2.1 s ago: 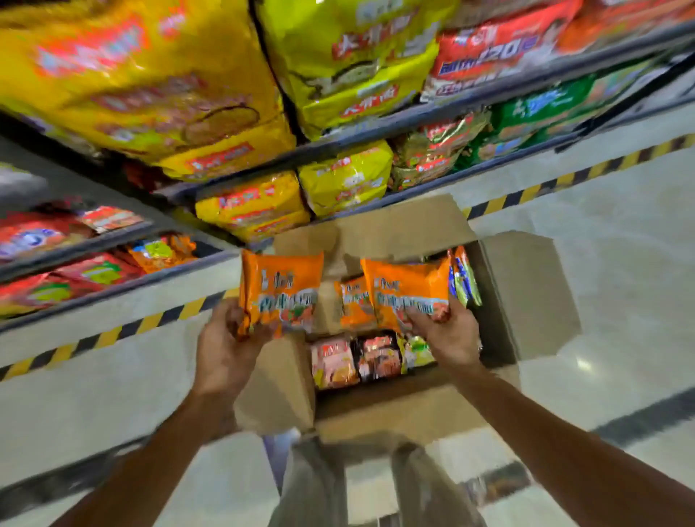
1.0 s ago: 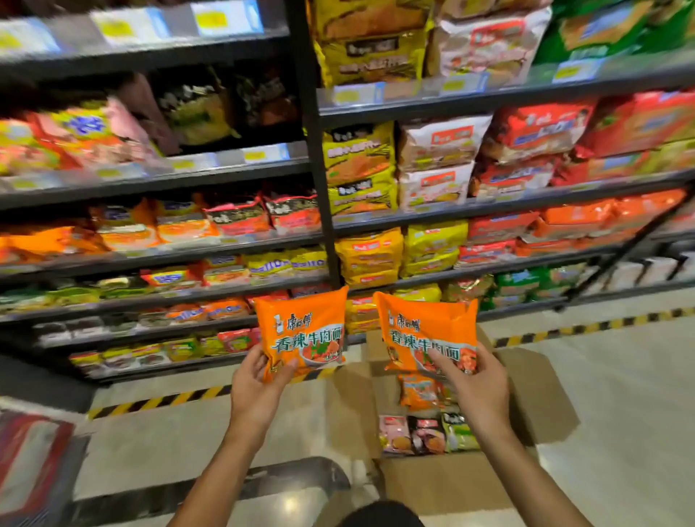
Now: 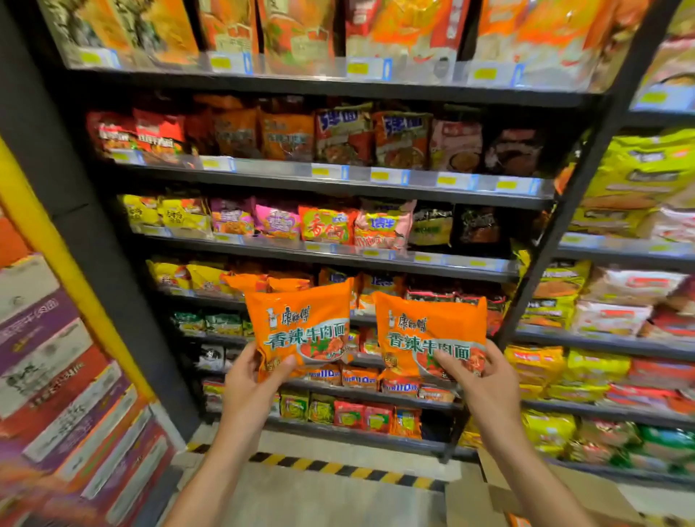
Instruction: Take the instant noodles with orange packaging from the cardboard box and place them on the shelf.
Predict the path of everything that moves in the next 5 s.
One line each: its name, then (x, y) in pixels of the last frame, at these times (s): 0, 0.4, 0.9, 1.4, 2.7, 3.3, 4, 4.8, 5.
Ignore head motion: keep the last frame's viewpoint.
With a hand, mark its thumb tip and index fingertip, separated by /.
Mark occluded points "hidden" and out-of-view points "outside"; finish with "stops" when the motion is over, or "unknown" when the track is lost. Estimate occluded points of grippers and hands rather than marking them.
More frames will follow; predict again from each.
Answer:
orange instant noodle packet: (301, 327) (267, 259) (263, 173) (220, 120) (226, 131) (217, 129) (217, 129) hidden hidden
orange instant noodle packet: (431, 337) (385, 269) (359, 195) (317, 158) (279, 136) (277, 140) (278, 141) (278, 141) hidden
left hand: (296, 357)/(284, 338) (263, 284)/(253, 266) (257, 188)/(249, 172) (211, 140)/(204, 123) (212, 135)/(215, 124) (236, 159)/(241, 149) (231, 152)/(235, 144) (341, 192)/(358, 181) (389, 242)/(405, 234)
right hand: (439, 358)/(458, 345) (391, 281)/(404, 264) (364, 202)/(372, 190) (318, 164)/(326, 151) (277, 132)/(285, 130) (284, 146)/(295, 156) (296, 145)/(310, 161) (378, 207)/(400, 191) (418, 251)/(447, 241)

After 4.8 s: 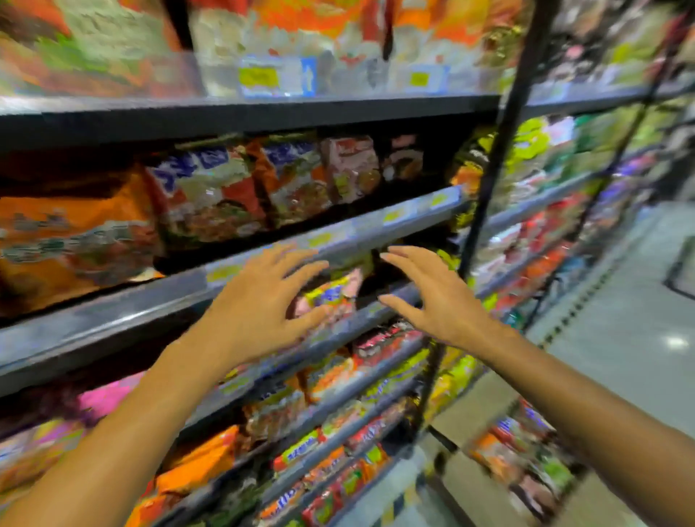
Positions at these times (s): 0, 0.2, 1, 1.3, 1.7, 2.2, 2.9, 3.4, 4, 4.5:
orange instant noodle packet: (496, 456) (496, 456) (496, 456) (496, 456) (496, 456) (496, 456) (496, 456) (496, 456) (482, 465) (480, 470)
left hand: (329, 306)/(321, 267) (435, 344)/(417, 312) outside/(655, 403) (670, 396)/(613, 376) (623, 366)/(581, 368) (564, 400)/(546, 392) (517, 468)/(502, 457) (496, 457)/(480, 469) (486, 464)/(484, 467) (487, 468)/(478, 471)
right hand: (381, 297)/(386, 258) (475, 335)/(473, 299) outside outside (679, 365)/(668, 359) (604, 382)/(592, 376) (558, 453)/(548, 443) (543, 464)/(531, 452) (516, 457)/(510, 450) (502, 462)/(510, 453)

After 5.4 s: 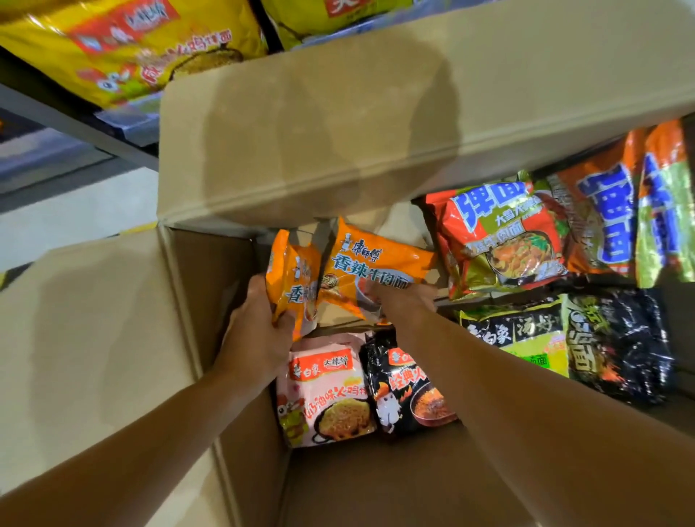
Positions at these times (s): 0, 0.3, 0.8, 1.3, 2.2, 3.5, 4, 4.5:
orange instant noodle packet: (293, 283) (279, 286) hidden hidden hidden hidden hidden hidden
left hand: (293, 307)/(280, 284) (273, 310)/(264, 286) unknown
right hand: (360, 275)/(415, 292) (366, 280)/(384, 300) unknown

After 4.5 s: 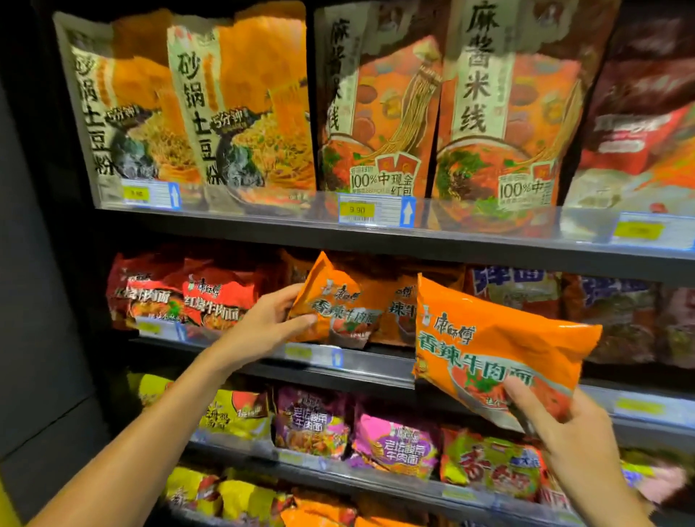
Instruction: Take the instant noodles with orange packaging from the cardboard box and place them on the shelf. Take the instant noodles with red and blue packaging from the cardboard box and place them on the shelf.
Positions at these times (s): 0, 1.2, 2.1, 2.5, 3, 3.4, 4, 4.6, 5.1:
orange instant noodle packet: (342, 304) (311, 300) (311, 300) (311, 300) hidden hidden hidden hidden hidden
orange instant noodle packet: (500, 354) (415, 318) (407, 309) (407, 309) (407, 309) hidden hidden hidden hidden
left hand: (314, 319)/(325, 291) (345, 349)/(336, 312) (369, 375)/(364, 339) (456, 521)/(452, 462) outside unknown
right hand: (508, 383)/(514, 379) (439, 322)/(473, 342) (483, 346)/(491, 332) outside/(576, 503) unknown

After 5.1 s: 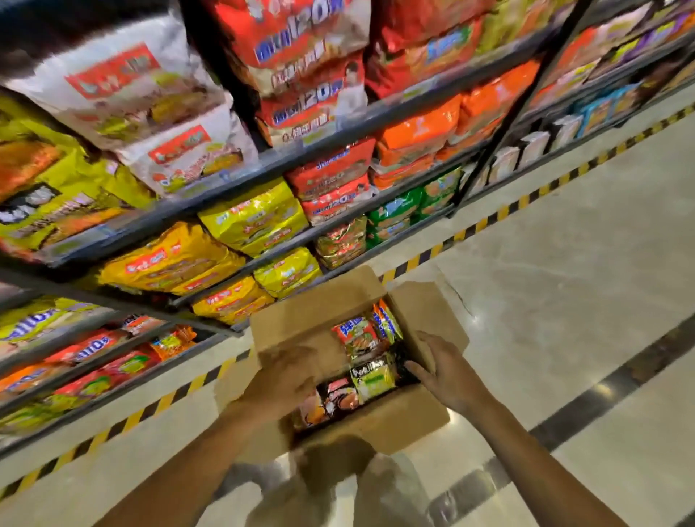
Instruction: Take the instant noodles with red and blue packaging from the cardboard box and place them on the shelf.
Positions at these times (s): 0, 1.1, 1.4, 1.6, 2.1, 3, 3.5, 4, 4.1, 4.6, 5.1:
red and blue instant noodle packet: (357, 338) (357, 336) (348, 342) (330, 349) (308, 357) (293, 348) (156, 374) outside outside hidden hidden
orange, green and blue instant noodle packet: (382, 324) (382, 324) (382, 324) (382, 324) (376, 324) (353, 329) (298, 337) (208, 407) (148, 432) outside hidden
left hand: (320, 374)/(321, 354) (358, 340)/(337, 337) (351, 350)/(344, 350) (330, 355)/(322, 352) (307, 365)/(300, 359) (292, 358)/(284, 346) (141, 391)/(138, 362) outside outside unknown
right hand: (409, 363)/(418, 332) (388, 375)/(390, 357) (385, 378)/(387, 358) (379, 366)/(382, 344) (373, 340)/(389, 328) (360, 338)/(363, 331) (328, 358)/(332, 340) (261, 430)/(259, 400) (209, 445)/(198, 431) unknown

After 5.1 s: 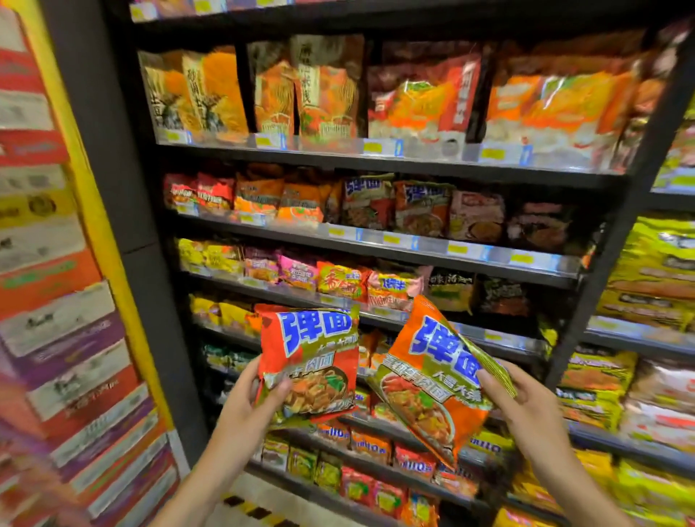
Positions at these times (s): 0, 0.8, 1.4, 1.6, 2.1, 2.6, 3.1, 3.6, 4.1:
red and blue instant noodle packet: (307, 362) (327, 227) (353, 201) (358, 200) (364, 204) (358, 202) stops
orange, green and blue instant noodle packet: (437, 378) (419, 247) (413, 228) (412, 231) (413, 223) (403, 225) (413, 209) stops
left hand: (295, 373)/(284, 349) (317, 239)/(313, 222) (338, 199)/(339, 195) (346, 194)/(339, 197) (346, 207)/(338, 200) (359, 221)/(366, 210) (371, 228)/(379, 212) (377, 234)/(384, 221) (370, 224)/(372, 220)
right hand: (482, 375)/(477, 363) (448, 244)/(446, 239) (441, 223)/(441, 218) (439, 227)/(439, 221) (439, 219)/(441, 213) (424, 207)/(424, 208) (425, 179)/(437, 190) (437, 200)/(451, 210) (431, 233)/(444, 240)

